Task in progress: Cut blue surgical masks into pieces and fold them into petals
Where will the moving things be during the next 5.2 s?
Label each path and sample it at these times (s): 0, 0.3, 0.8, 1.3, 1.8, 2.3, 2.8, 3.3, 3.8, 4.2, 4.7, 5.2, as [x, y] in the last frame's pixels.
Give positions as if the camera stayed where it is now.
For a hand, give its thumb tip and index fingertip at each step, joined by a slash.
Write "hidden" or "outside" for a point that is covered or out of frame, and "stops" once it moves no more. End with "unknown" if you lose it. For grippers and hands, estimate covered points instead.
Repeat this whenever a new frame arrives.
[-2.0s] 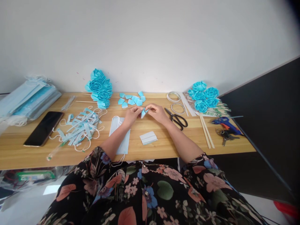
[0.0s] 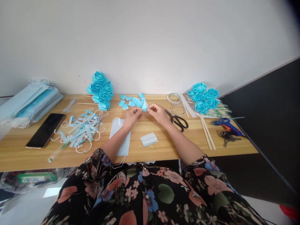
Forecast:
small folded blue mask piece: [145, 108] [144, 108] [146, 109] [146, 108] [146, 109] [145, 108] [145, 109] [147, 113] [145, 109] [145, 109] [144, 109] [142, 108]

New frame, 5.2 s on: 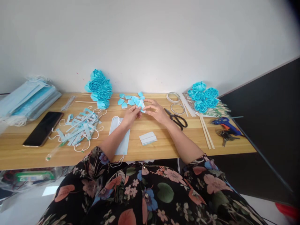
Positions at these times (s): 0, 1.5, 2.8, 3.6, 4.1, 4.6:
left hand: [143, 106]/[140, 111] [148, 112]/[142, 116] [146, 110]/[141, 113] [147, 111]/[142, 115] [144, 107]/[141, 112] [144, 108]/[141, 112]

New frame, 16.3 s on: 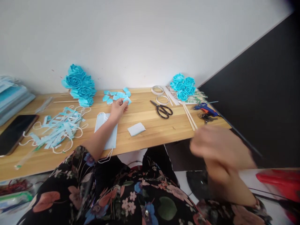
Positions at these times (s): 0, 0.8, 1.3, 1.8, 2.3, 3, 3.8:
small folded blue mask piece: [127, 101] [128, 99] [131, 101] [130, 100] [125, 98] [122, 97] [121, 97]
thin white tape roll: [162, 99] [151, 96] [135, 104] [137, 102] [133, 98] [129, 99] [126, 101]
black-handled scissors: [162, 110] [162, 110] [162, 110] [162, 110] [159, 109] [147, 107] [154, 106]
left hand: [128, 101]/[126, 104] [131, 98]/[128, 103] [132, 101]/[130, 104] [131, 101]/[130, 103] [128, 97]/[126, 101] [124, 96]/[122, 99] [123, 96]/[123, 98]
right hand: [191, 136]/[185, 135] [155, 100]/[154, 100] [139, 106]/[141, 106] [145, 104]/[138, 103] [160, 110]/[160, 107] [147, 106]/[144, 104] [131, 104]/[132, 106]

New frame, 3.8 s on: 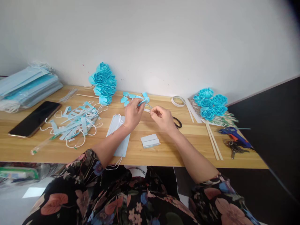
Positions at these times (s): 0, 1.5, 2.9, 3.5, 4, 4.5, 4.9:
small folded blue mask piece: [142, 103] [133, 96] [140, 100] [138, 99] [138, 100] [142, 103] [142, 102]
thin white tape roll: [147, 108] [142, 100] [149, 104] [147, 105] [147, 103] [151, 106] [151, 107]
black-handled scissors: [177, 122] [157, 119] [157, 120] [158, 123] [156, 124] [158, 121] [158, 121]
left hand: [144, 103]/[144, 104] [134, 95]/[133, 100] [142, 99]/[141, 104] [139, 98]/[138, 103] [140, 98]/[139, 102] [146, 101]/[143, 106] [145, 101]/[143, 105]
right hand: [151, 112]/[151, 115] [156, 113]/[144, 117] [159, 111]/[143, 116] [166, 114]/[143, 124] [160, 114]/[142, 125] [159, 111]/[143, 117] [159, 111]/[145, 119]

